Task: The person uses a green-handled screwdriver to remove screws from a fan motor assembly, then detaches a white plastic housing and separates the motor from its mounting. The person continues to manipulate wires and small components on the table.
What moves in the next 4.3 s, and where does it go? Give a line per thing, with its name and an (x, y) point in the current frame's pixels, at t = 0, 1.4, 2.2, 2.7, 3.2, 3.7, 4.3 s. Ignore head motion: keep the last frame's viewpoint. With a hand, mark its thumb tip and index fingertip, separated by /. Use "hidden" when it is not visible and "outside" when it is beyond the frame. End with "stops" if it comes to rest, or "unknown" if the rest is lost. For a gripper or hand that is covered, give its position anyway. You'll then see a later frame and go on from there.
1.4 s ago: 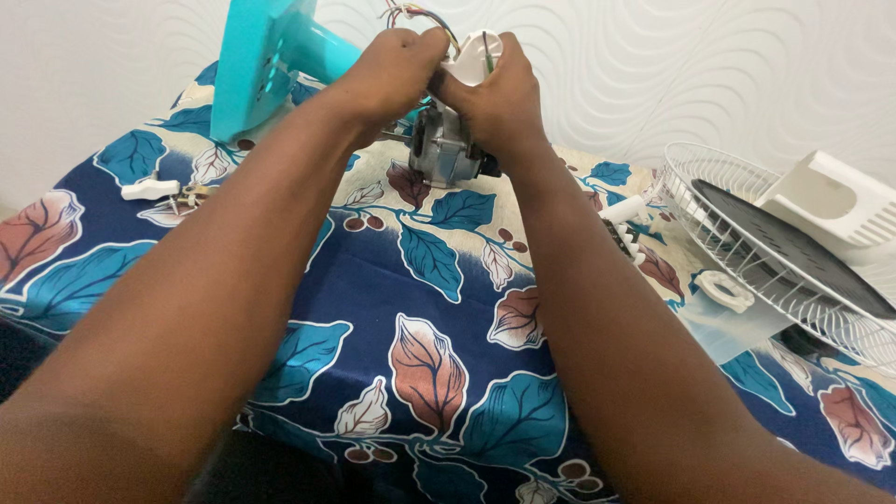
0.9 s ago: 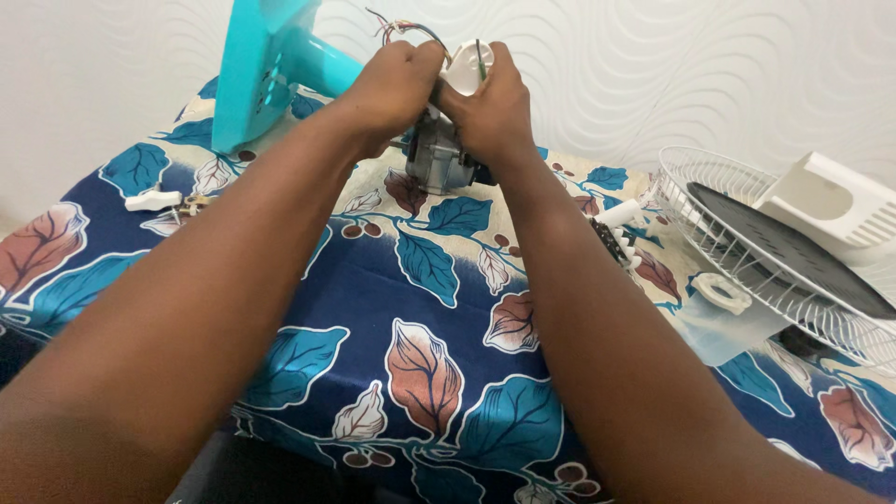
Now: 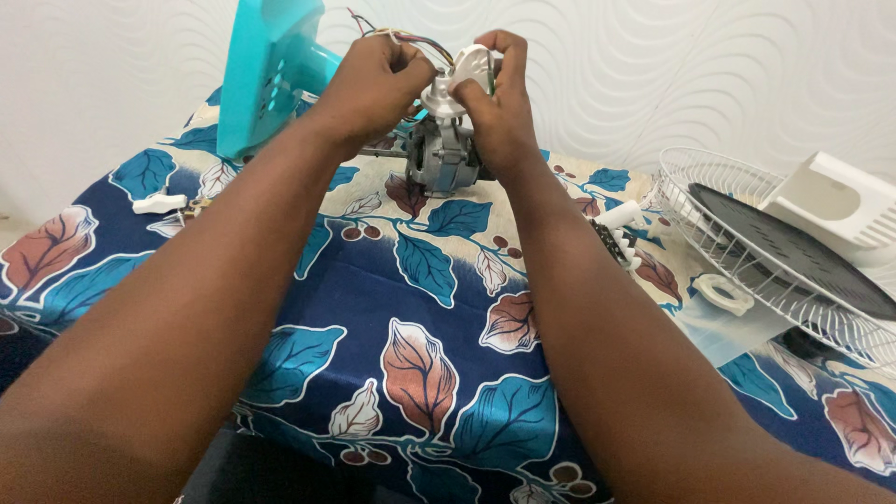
green-handled screwdriver: (491, 78) hidden (481, 92) (472, 64) (455, 86) (475, 100) (480, 97)
white plastic housing: (461, 81) (466, 82) (442, 70) (444, 72) (442, 71) (445, 70) (451, 71)
bundle of colored wires: (402, 36) (415, 29) (389, 47) (391, 44) (393, 57) (392, 56) (398, 62)
left hand: (429, 67)/(418, 97) (438, 67)/(427, 96) (426, 56)/(425, 56) (427, 65)/(419, 57) (427, 65)/(426, 66) (423, 63)/(426, 69) (430, 63)/(433, 72)
right hand: (460, 90)/(482, 43) (491, 59)/(499, 50) (455, 88)/(468, 66) (468, 77)/(460, 88) (454, 91)/(462, 83) (454, 90)/(460, 85) (464, 90)/(472, 85)

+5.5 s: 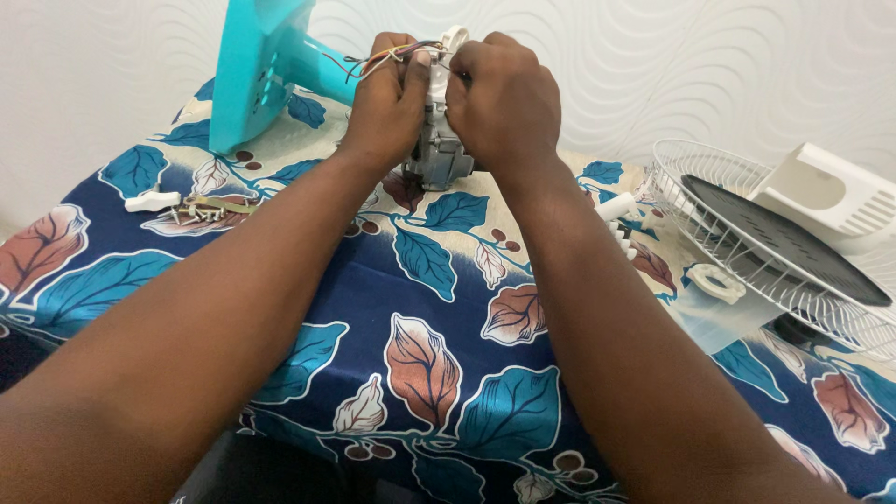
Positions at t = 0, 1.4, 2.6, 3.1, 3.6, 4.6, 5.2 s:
left hand: (424, 54)/(420, 55) (424, 54)/(428, 67) (429, 63)/(425, 85) (415, 57)/(417, 69) (418, 69)/(420, 53) (423, 56)/(419, 59) (420, 59)/(423, 87)
right hand: (454, 74)/(457, 72) (461, 72)/(463, 62) (423, 71)/(454, 62) (450, 79)/(455, 76) (457, 85)/(459, 77) (461, 70)/(461, 59) (454, 78)/(457, 63)

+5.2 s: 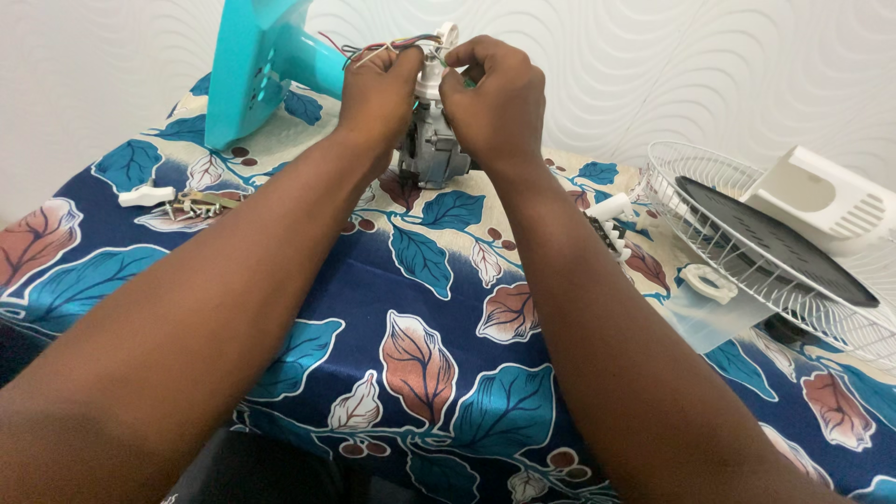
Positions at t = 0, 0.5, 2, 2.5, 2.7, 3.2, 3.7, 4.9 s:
green-handled screwdriver: (462, 78) (465, 86) (439, 45) (439, 83) (438, 84) (449, 88) (434, 74) (432, 73)
white plastic housing: (434, 67) (435, 68) (425, 67) (405, 57) (399, 59) (403, 64) stops
metal fan motor: (435, 148) (435, 150) (433, 148) (426, 140) (426, 142) (422, 143) (415, 145) (414, 145)
bundle of colored wires: (388, 48) (387, 42) outside (363, 7) (362, 13) (368, 31) (373, 31) (364, 29)
left hand: (417, 56)/(420, 85) (419, 54)/(420, 74) (420, 9)/outside (386, 4)/(375, 5) (369, 1)/(357, 3) (371, 24)/(387, 23) (379, 27)/(404, 25) (367, 12)/(398, 30)
right hand: (450, 76)/(454, 62) (447, 76)/(451, 60) (440, 59)/(471, 12) (446, 93)/(450, 81) (444, 95)/(447, 80) (441, 81)/(445, 73) (433, 82)/(436, 79) (434, 79)/(448, 83)

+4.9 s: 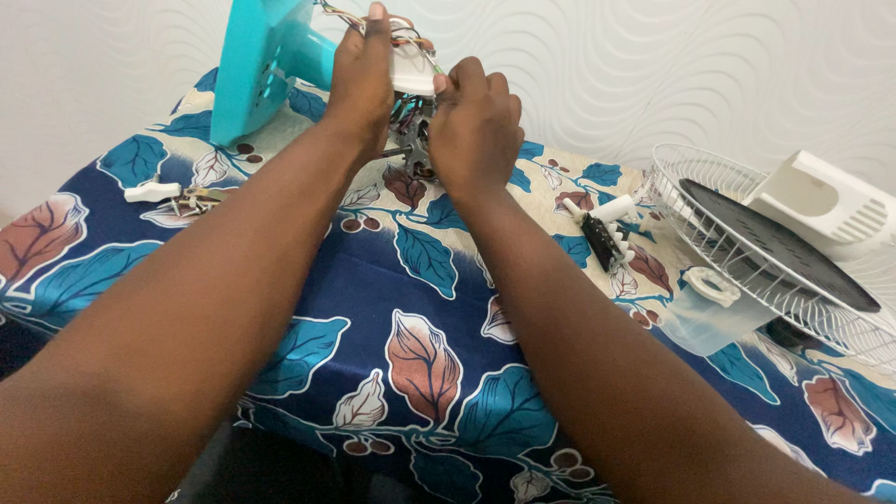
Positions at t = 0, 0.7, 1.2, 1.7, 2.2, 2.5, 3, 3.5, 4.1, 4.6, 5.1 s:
green-handled screwdriver: (438, 71) (452, 84) hidden hidden hidden hidden hidden (485, 82) (476, 126) hidden hidden
white plastic housing: (410, 64) (405, 67) (403, 69) (415, 72) (416, 72) (420, 72) (418, 75) (412, 72) (400, 78) (401, 80) (395, 85)
bundle of colored wires: (371, 25) (368, 28) (362, 23) (372, 25) (375, 24) (383, 24) (374, 27) (365, 26) (352, 41) (344, 56) (370, 91)
left hand: (374, 8)/(404, 27) (358, 13)/(395, 29) (348, 11)/(394, 33) (365, 10)/(399, 33) (364, 12)/(394, 35) (372, 12)/(399, 34) (365, 13)/(399, 38) (359, 13)/(399, 38) (355, 32)/(375, 80) (375, 75)/(343, 97) (408, 151)/(403, 132)
right hand: (440, 77)/(454, 82) (433, 71)/(448, 96) (433, 72)/(447, 86) (447, 65)/(445, 86) (450, 48)/(443, 75) (445, 38)/(433, 68) (454, 43)/(438, 72) (505, 52)/(478, 107) (503, 90)/(468, 141) (467, 95)/(455, 128) (431, 108)/(439, 137)

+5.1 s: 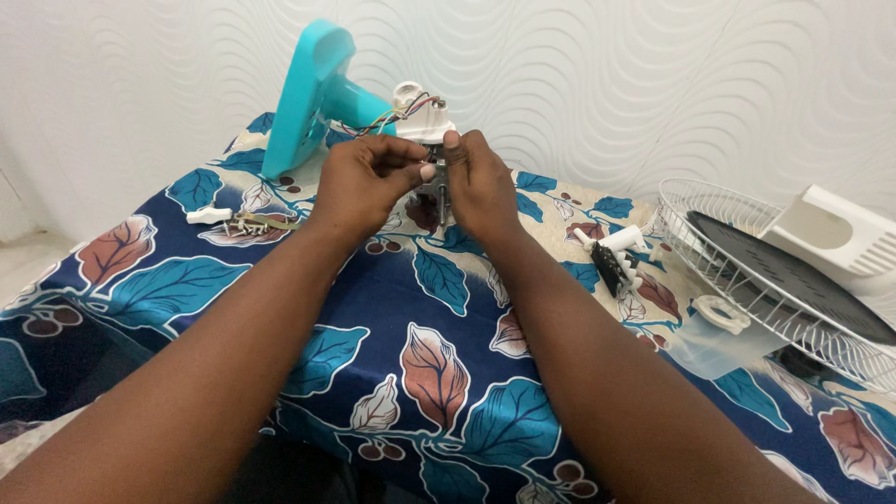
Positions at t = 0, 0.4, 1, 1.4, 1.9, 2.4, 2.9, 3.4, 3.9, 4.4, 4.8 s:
white plastic housing: (420, 116) (420, 116) (420, 116) (420, 116) (420, 116) (420, 101) (420, 95) (418, 84) (424, 87) (417, 99) (409, 108)
metal fan motor: (438, 176) (432, 178) (436, 176) (438, 174) (433, 171) (439, 159) (440, 160) (440, 162) (468, 159) (507, 161) (509, 164)
bundle of colored wires: (389, 118) (389, 118) (389, 118) (389, 118) (389, 118) (434, 120) (436, 122) (434, 113) (407, 91) (383, 85) (380, 95)
left hand: (429, 172)/(425, 156) (389, 182)/(382, 176) (278, 219)/(277, 196) (267, 223)/(268, 196) (386, 142)/(347, 101) (431, 80)/(429, 80) (419, 75)/(425, 83) (404, 67)/(415, 59) (399, 68)/(414, 64) (397, 81)/(387, 76) (395, 89)/(385, 87)
right hand: (449, 134)/(458, 159) (452, 134)/(461, 160) (474, 131)/(472, 164) (475, 132)/(472, 162) (438, 142)/(476, 140) (429, 161)/(460, 131) (421, 170)/(449, 132) (425, 172)/(450, 134) (454, 169)/(480, 133) (496, 171)/(522, 137) (499, 170)/(527, 143)

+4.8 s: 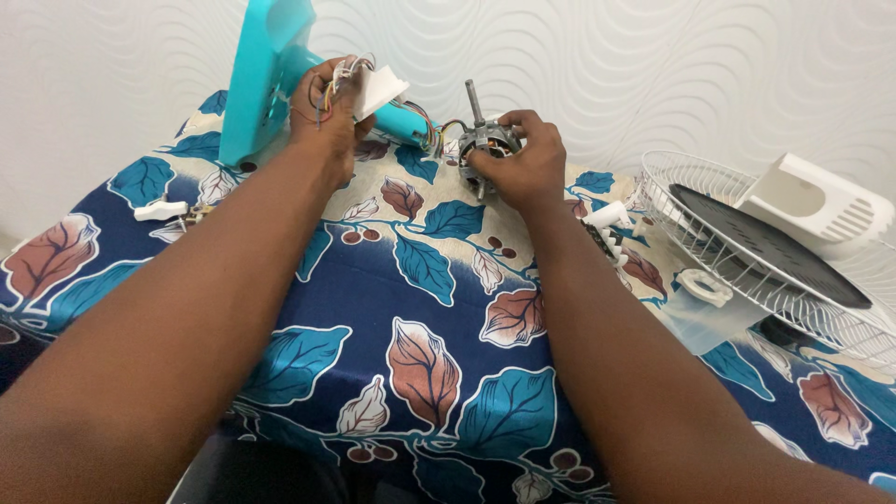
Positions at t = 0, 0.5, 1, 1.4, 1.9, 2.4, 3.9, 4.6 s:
green-handled screwdriver: hidden hidden hidden (471, 128) (447, 132) (460, 129) (455, 124) (450, 134)
white plastic housing: (377, 90) (372, 98) (376, 99) (387, 100) (400, 112) (370, 107) (419, 89) (406, 101)
metal fan motor: (486, 148) (495, 156) (495, 159) (505, 154) (518, 148) stops
bundle of colored wires: (343, 74) (340, 80) (340, 82) (348, 83) (420, 120) (405, 126) (387, 51) (431, 117)
left hand: (360, 68)/(350, 66) (354, 75)/(345, 67) (356, 77)/(349, 71) (367, 76)/(364, 69) (379, 86)/(380, 80) (348, 90)/(352, 88) (391, 75)/(386, 62) (381, 81)/(392, 83)
right hand: (475, 155)/(504, 125) (486, 153)/(522, 130) (485, 145)/(516, 122) (444, 116)/(456, 103) (439, 134)/(438, 123) (443, 132)/(452, 129) (425, 129)/(449, 102) (442, 135)/(446, 125)

